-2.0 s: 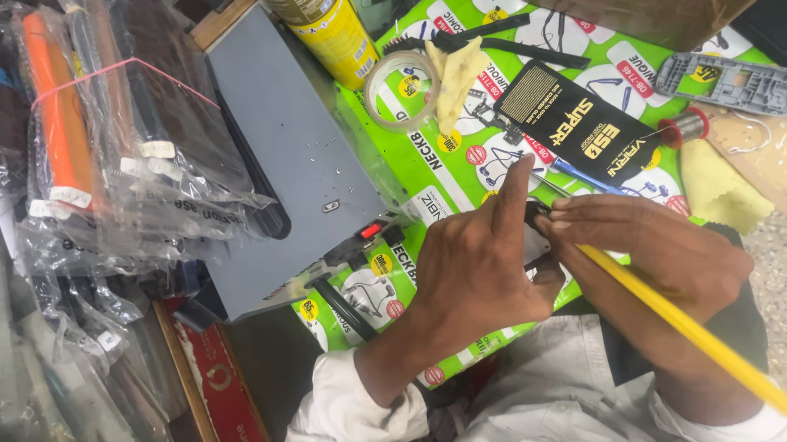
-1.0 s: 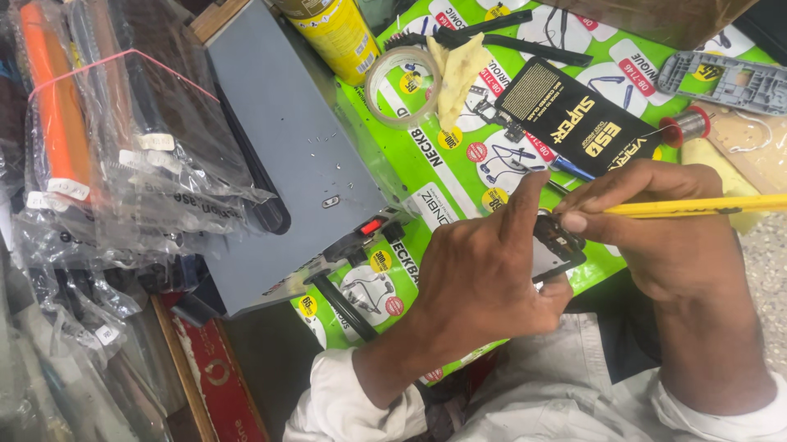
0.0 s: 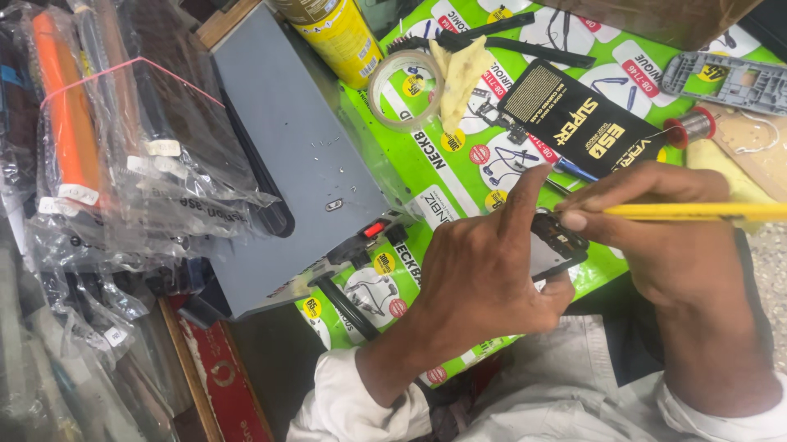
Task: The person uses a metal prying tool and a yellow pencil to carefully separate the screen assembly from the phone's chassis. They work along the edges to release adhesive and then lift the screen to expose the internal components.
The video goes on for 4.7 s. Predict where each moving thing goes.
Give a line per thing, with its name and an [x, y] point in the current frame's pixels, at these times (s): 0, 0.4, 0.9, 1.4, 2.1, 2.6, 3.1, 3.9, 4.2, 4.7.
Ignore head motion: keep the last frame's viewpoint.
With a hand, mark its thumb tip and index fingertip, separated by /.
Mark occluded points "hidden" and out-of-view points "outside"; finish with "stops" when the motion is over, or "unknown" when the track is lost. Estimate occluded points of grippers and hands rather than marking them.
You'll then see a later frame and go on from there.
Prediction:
opened smartphone chassis: [539, 252] [534, 251] [540, 264] [554, 267] [561, 275] [566, 277] [576, 284] [552, 244] [552, 232] [552, 252]
yellow utility knife: [682, 212] [709, 197] [691, 301] [688, 300] [696, 275] [700, 296] [707, 250] [718, 268] [725, 274] [726, 247]
left hand: [554, 275]/[540, 159] [548, 284]/[546, 169] [530, 291]/[540, 180] [531, 297]/[539, 187] [537, 286]/[573, 182] [541, 289]/[582, 192] [553, 301]/[609, 219] [544, 271]/[557, 194] [526, 254]/[551, 199] [525, 264]/[567, 202]
right hand: [583, 222]/[599, 216] [627, 188]/[653, 171] [583, 247]/[599, 246] [581, 250]/[595, 241] [597, 258]/[610, 256] [594, 264]/[605, 260] [622, 273]/[630, 259] [613, 241]/[627, 240] [619, 235]/[623, 223] [619, 245]/[624, 238]

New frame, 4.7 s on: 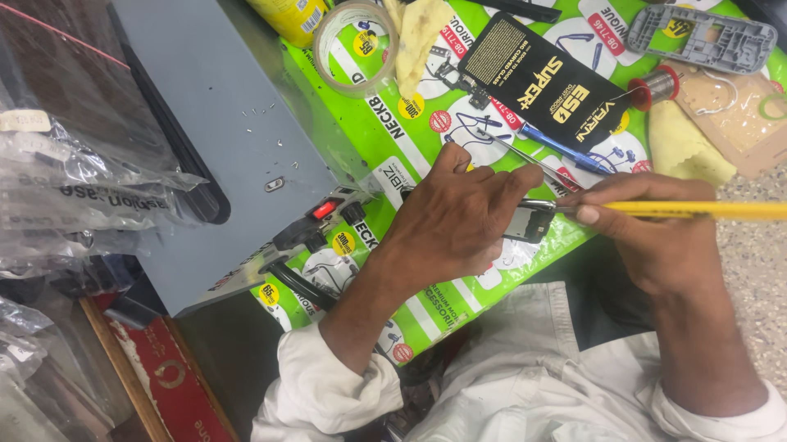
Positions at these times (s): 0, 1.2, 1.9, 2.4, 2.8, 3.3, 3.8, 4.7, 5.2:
opened smartphone chassis: [518, 222] [518, 230] [526, 235] [533, 237] [533, 221] [532, 232] [529, 217] [540, 222] [525, 175]
yellow utility knife: [682, 210] [669, 255] [662, 243] [667, 174] [676, 203] [679, 154] [687, 201] [683, 232] [697, 202]
left hand: [491, 235]/[533, 170] [493, 257]/[517, 189] [491, 251]/[529, 180] [499, 239]/[554, 172] [500, 218]/[522, 186] [509, 219]/[547, 173] [507, 245]/[535, 158] [517, 234]/[557, 162] [527, 209]/[477, 95]
right hand: [583, 212]/[587, 204] [569, 222]/[587, 216] [574, 224]/[573, 206] [585, 212]/[583, 202] [600, 217]/[605, 203] [590, 213]/[593, 200] [604, 201]/[619, 195] [587, 212]/[597, 202] [602, 184]/[620, 179]

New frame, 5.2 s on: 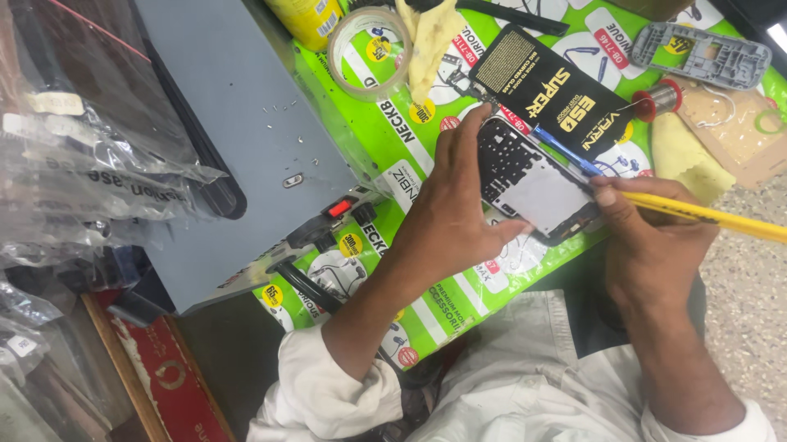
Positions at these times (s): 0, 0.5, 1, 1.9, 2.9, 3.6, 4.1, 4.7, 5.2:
opened smartphone chassis: [531, 182] [487, 181] [462, 184] [470, 179] [471, 183] [469, 185] [474, 185] [466, 176] [466, 179]
yellow utility knife: [695, 212] [643, 251] [599, 218] [623, 283] [633, 249] [630, 271] [606, 296] [581, 273] [612, 255]
left hand: [532, 215]/[486, 102] [479, 131]/[489, 125] [502, 136]/[483, 120] [506, 136]/[493, 132] [515, 141]/[505, 130] [514, 142]/[498, 129] [521, 144]/[508, 141] [500, 135]/[497, 132] [502, 131]/[495, 134]
right hand: [603, 193]/[620, 189] [551, 216]/[565, 208] [526, 229]/[530, 215] [547, 212]/[580, 218] [538, 211]/[559, 218] [539, 221]/[561, 229] [537, 216]/[560, 237] [521, 192]/[548, 212] [530, 193]/[557, 200]

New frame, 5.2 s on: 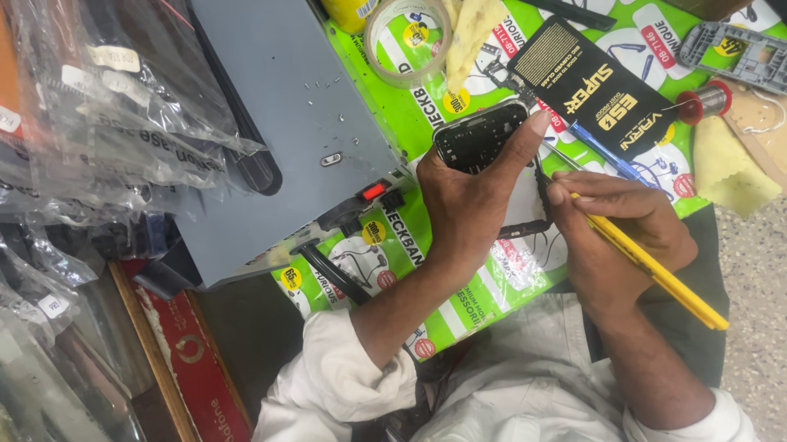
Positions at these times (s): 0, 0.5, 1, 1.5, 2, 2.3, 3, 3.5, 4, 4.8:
opened smartphone chassis: [497, 172] [501, 175] [505, 180] [516, 184] [521, 184] [521, 192] [525, 181] [548, 176] [527, 203] [538, 218]
yellow utility knife: [642, 259] [670, 223] [659, 199] [649, 193] [687, 248] [680, 220] [696, 245] [713, 223] [675, 226] [694, 274]
left hand: [539, 125]/[530, 127] [540, 131]/[530, 130] [551, 139]/[544, 144] [567, 146]/[556, 149] [571, 157]/[557, 153] [577, 162]/[557, 159] [566, 150]/[558, 143] [506, 122]/[532, 146] [466, 140]/[531, 127] [494, 168]/[555, 157]
right hand: [559, 192]/[587, 200] [563, 188]/[589, 198] [572, 189]/[593, 189] [578, 193]/[595, 187] [581, 207]/[603, 219] [580, 211]/[603, 202] [586, 204]/[612, 212] [630, 173]/[671, 179] [596, 182]/[635, 193] [596, 199]/[630, 216]

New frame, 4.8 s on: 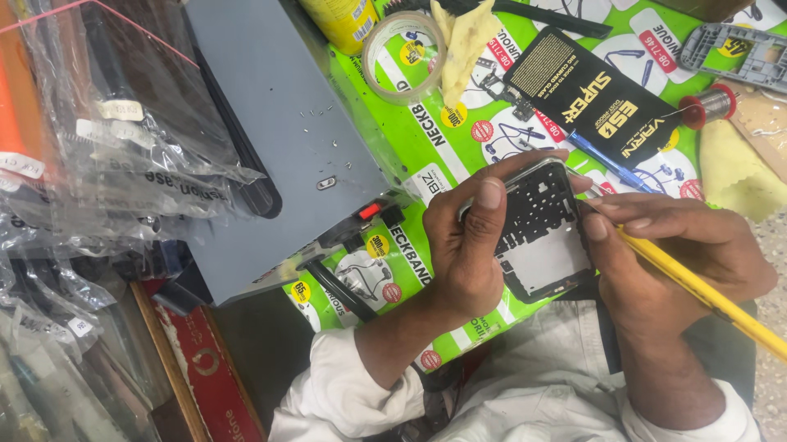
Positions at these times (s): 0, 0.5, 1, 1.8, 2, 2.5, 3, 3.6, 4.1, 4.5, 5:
opened smartphone chassis: [535, 231] [536, 228] [534, 224] [520, 212] [522, 209] [524, 206] [535, 175] [533, 164] [528, 159] [534, 163] [519, 163]
yellow utility knife: [695, 286] [691, 276] [690, 308] [708, 303] [723, 280] [588, 124] [544, 92] stops
left hand: [487, 183]/[551, 168] [494, 180]/[555, 171] [489, 167]/[552, 170] [416, 156]/[509, 144] [403, 159]/[499, 147] [432, 138]/[474, 130] [431, 143]/[476, 106] [411, 124]/[487, 97] [408, 125]/[482, 94] [413, 120]/[493, 89] [560, 170]/[504, 103]
right hand: [599, 207]/[636, 224] [593, 207]/[629, 225] [602, 211]/[638, 234] [600, 219]/[637, 234] [624, 219]/[666, 225] [569, 182]/[596, 146] [661, 195]/[587, 178] [675, 200]/[554, 121] [648, 170]/[564, 130] [617, 166]/[555, 130] [605, 235]/[566, 189]

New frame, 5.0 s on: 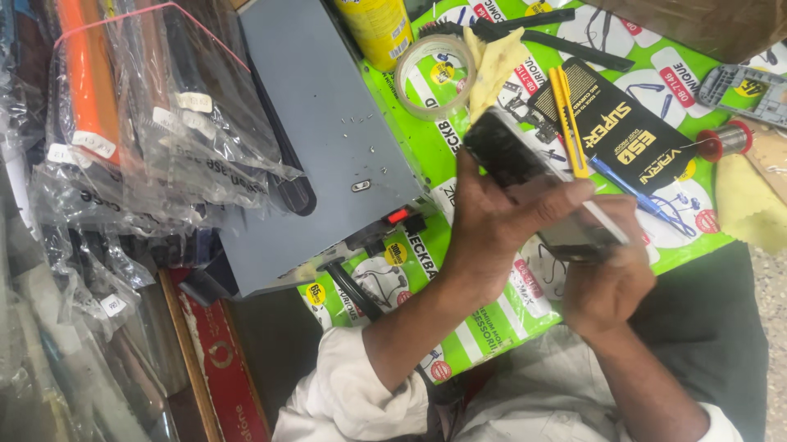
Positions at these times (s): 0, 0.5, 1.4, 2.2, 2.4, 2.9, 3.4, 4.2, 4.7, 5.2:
opened smartphone chassis: [539, 183] [539, 191] [550, 202] [547, 207] [555, 208] [567, 215] [521, 208] [544, 227] [534, 205] [534, 207]
yellow utility knife: [569, 125] [569, 125] [569, 125] [569, 125] [569, 125] [569, 125] [569, 125] [569, 125] [563, 118] [744, 239]
black ESD screen protector pack: [614, 128] [614, 128] [614, 128] [614, 128] [614, 128] [614, 128] [614, 128] [614, 128] [594, 119] [604, 127]
left hand: [581, 191]/[528, 125] [585, 222]/[521, 141] [585, 237]/[527, 156] [570, 248]/[516, 149] [573, 246]/[535, 159] [576, 259]/[544, 166] [552, 232]/[526, 154] [577, 255]/[549, 172] [580, 231]/[513, 151] [587, 233]/[501, 164]
right hand: [620, 259]/[582, 213] [611, 211]/[593, 199] [582, 215]/[566, 190] [597, 206]/[587, 175] [598, 202]/[594, 165] [599, 209]/[591, 176] [652, 171]/[666, 144] [574, 163]/[573, 134] [586, 160]/[596, 133] [665, 201]/[712, 209]

